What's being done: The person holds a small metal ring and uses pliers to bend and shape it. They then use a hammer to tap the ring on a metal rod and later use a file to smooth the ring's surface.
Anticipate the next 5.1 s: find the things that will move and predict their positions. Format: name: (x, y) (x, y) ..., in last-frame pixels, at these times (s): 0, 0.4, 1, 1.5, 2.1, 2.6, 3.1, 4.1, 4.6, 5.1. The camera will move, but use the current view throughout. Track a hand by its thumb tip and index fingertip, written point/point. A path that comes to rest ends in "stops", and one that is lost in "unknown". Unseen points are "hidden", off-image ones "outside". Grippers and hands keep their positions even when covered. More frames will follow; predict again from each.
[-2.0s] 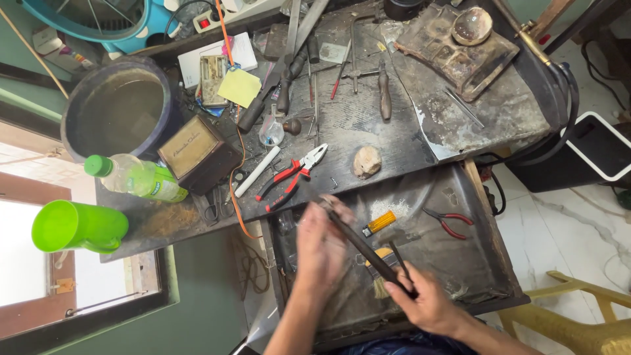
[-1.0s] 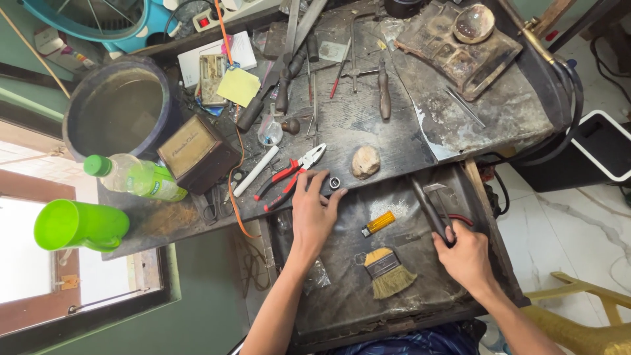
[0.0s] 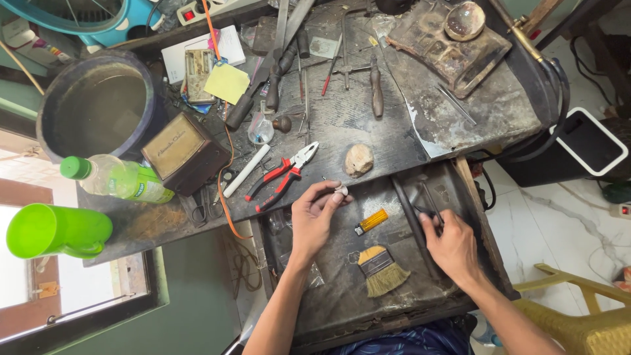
small silver ring: (342, 191) (341, 195) (357, 206) (368, 215) (369, 220) (368, 217) (363, 207) (348, 192) (333, 172) (333, 172)
dark tapered ring mandrel: (414, 225) (443, 249) stops
jeweler's saw with wooden handle: (359, 68) (359, 68) (359, 68) (359, 68) (359, 68) (359, 68) (359, 68) (359, 68) (362, 67) (410, 168)
left hand: (341, 195)/(339, 183) (343, 200)/(340, 187) (365, 212)/(359, 201) (374, 223)/(368, 210) (374, 221)/(369, 209) (372, 219)/(368, 207) (365, 214)/(363, 200) (351, 195)/(350, 185) (296, 178)/(296, 163) (244, 175)/(248, 170)
right hand: (425, 220)/(437, 229) (426, 212)/(432, 210) (377, 218)/(370, 181) (425, 205)/(371, 176) (436, 177)/(373, 169) (427, 182)/(376, 170) (375, 213)/(372, 203) (387, 139)/(393, 141) (372, 88)/(375, 67) (417, 209)/(411, 184)

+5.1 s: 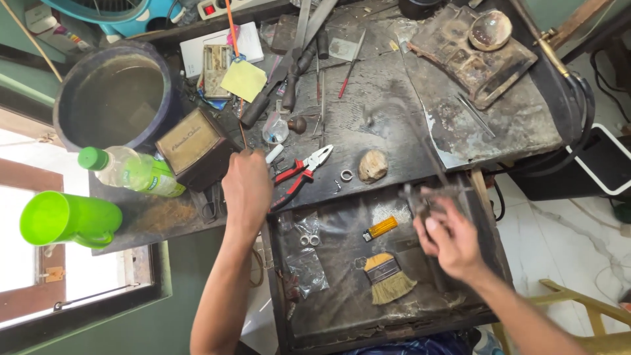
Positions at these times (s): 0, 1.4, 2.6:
red and black combination pliers: (300, 173) (300, 173) (347, 205)
jeweler's saw with wooden handle: (426, 177) (413, 213) (421, 149)
white candle stick: (268, 160) (288, 170) (265, 167)
left hand: (258, 174)/(261, 169) (290, 178)/(287, 166) (347, 212)/(346, 185)
right hand: (431, 219)/(426, 194) (415, 253)/(406, 239) (416, 190)/(438, 165)

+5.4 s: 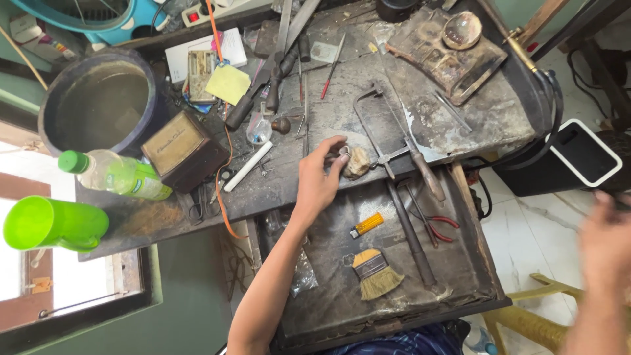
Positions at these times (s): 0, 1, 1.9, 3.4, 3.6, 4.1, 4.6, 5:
small silver ring: (344, 151) (355, 143) stops
jeweler's saw with wooden handle: (391, 143) (374, 147) (369, 145) (362, 145) (363, 144) (363, 145) (368, 153) (369, 155)
left hand: (344, 157)/(346, 142) (352, 147)/(356, 144) (351, 143)/(351, 143) (350, 143)/(350, 140) (348, 142)/(337, 131) (349, 145)/(341, 139) stops

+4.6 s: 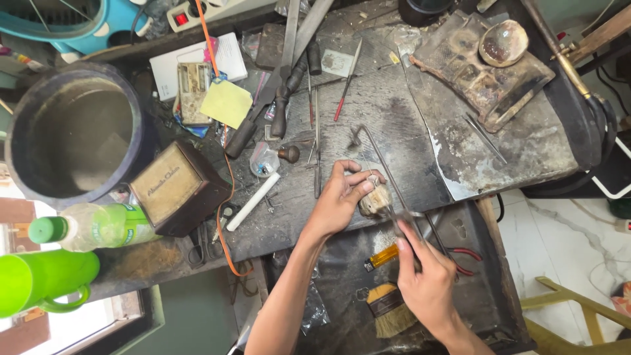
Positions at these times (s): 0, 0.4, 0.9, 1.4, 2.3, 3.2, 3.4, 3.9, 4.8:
jeweler's saw with wooden handle: (393, 200) (394, 203) (404, 219) (387, 191) (393, 195) (404, 214) (392, 200) (398, 206) (404, 217)
right hand: (401, 247)/(403, 227) (402, 251)/(403, 228) (410, 264)/(410, 240) (398, 242)/(399, 218) (404, 250)/(403, 224) (413, 263)/(410, 237) (403, 248)/(402, 223) (410, 256)/(408, 230) (412, 263)/(409, 237)

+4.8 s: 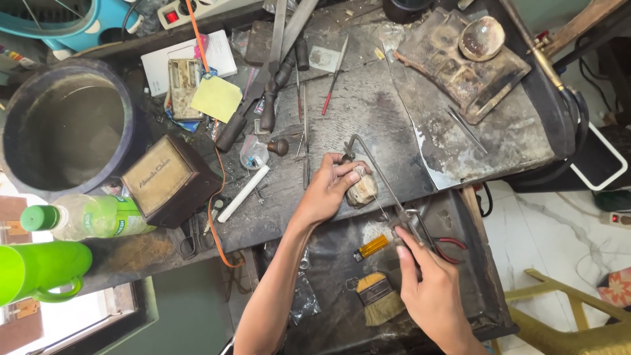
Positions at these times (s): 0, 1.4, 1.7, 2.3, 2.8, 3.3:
jeweler's saw with wooden handle: (388, 203) (382, 192) (385, 199) (391, 207) (376, 182) (387, 198)
right hand: (396, 247)/(393, 223) (393, 241)/(394, 218) (397, 245)/(397, 222) (399, 253)/(399, 227) (389, 233)/(389, 210) (397, 243)/(395, 220)

